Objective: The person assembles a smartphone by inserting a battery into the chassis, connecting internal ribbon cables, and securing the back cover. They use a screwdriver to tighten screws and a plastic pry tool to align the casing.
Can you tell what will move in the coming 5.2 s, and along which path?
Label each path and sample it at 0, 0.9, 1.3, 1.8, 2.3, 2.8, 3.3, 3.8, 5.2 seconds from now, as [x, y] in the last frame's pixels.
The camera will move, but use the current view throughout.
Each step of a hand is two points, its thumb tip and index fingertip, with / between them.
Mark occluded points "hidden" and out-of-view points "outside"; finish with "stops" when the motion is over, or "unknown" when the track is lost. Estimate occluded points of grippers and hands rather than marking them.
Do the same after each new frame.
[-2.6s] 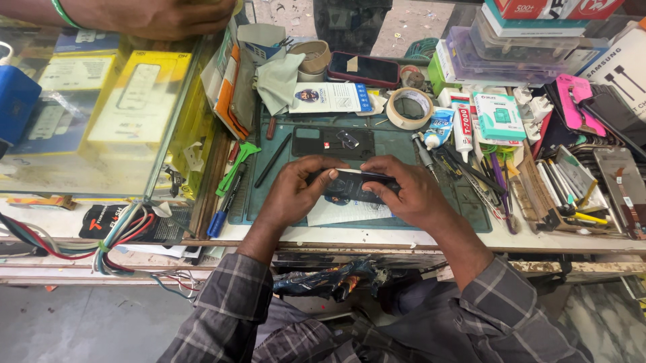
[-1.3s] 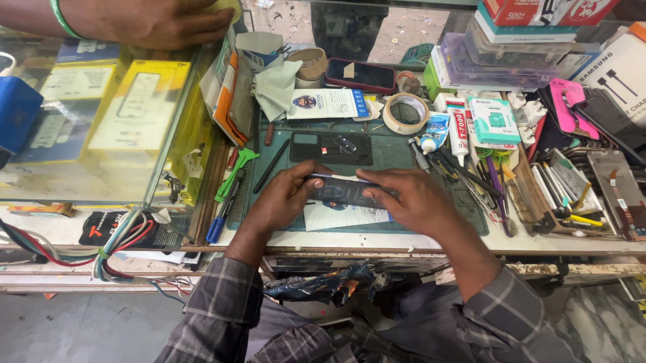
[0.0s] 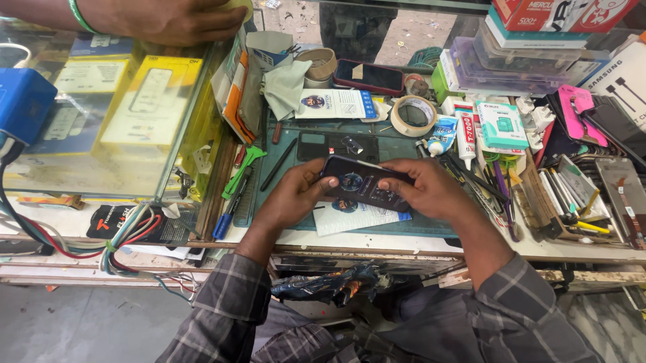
smartphone with exposed battery: [365, 184] [361, 192] [357, 191] [356, 189] [355, 190] [348, 186] [356, 204] [360, 213] [361, 190]
left hand: [338, 181]/[346, 163] [340, 190]/[334, 183] [340, 190]/[332, 186] [339, 187]/[333, 183] [334, 182]/[327, 179] [323, 172]/[318, 170] [316, 185]/[315, 177] [332, 175]/[330, 175] [346, 184]/[345, 167]
right hand: [380, 187]/[372, 171] [415, 176]/[378, 167] [369, 199]/[362, 186] [396, 203]/[383, 186] [389, 208]/[378, 187] [396, 203]/[386, 177] [390, 233]/[396, 206] [388, 246]/[400, 226] [392, 221]/[386, 195]

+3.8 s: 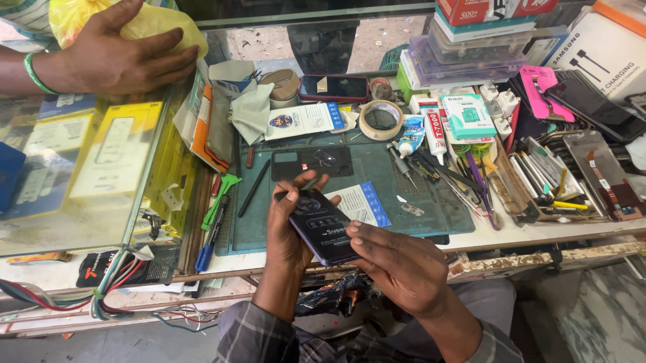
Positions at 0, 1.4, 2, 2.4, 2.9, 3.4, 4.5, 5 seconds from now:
smartphone with exposed battery: [323, 226] [334, 200] [331, 215] stops
left hand: [294, 192]/[295, 192] [312, 198]/[313, 180] [261, 197]/[314, 189] [308, 209]/[310, 196] [316, 215]/[306, 201] [309, 219]/[302, 191] [308, 242]/[316, 210] [312, 245]/[316, 207]
right hand: [351, 256]/[356, 235] [366, 227]/[360, 200] [374, 226]/[358, 217] [364, 232]/[354, 207] [362, 234]/[356, 188] [360, 231]/[353, 185] [329, 237]/[328, 232] [381, 244]/[375, 237]

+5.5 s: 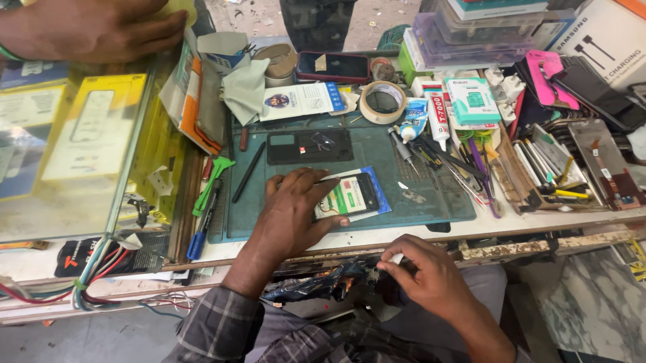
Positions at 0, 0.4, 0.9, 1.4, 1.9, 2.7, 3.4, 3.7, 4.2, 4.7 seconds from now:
roll of masking tape: [383, 102] [383, 102] [386, 104] [379, 87] [339, 293] [352, 295] [350, 289] [348, 298] [325, 251] [362, 124]
strip of masking tape: hidden hidden hidden hidden hidden hidden [388, 287] [387, 293] [453, 267] [470, 262]
left hand: [346, 223]/[335, 181] [355, 149]/[364, 125] [366, 109]/[367, 113] [358, 121]/[347, 114] [332, 312]/[337, 293] [362, 336]/[357, 305] [350, 311]/[338, 301] [355, 312]/[330, 318] [328, 274]/[318, 270] [358, 144]/[360, 134]
right hand: [383, 268]/[391, 259] [419, 261]/[402, 248] [422, 280]/[412, 263] [411, 281]/[401, 267] [392, 296]/[386, 287] [377, 292]/[382, 287] [406, 287]/[404, 280] [403, 292]/[402, 284] [466, 263]/[464, 255] [471, 262]/[478, 253]

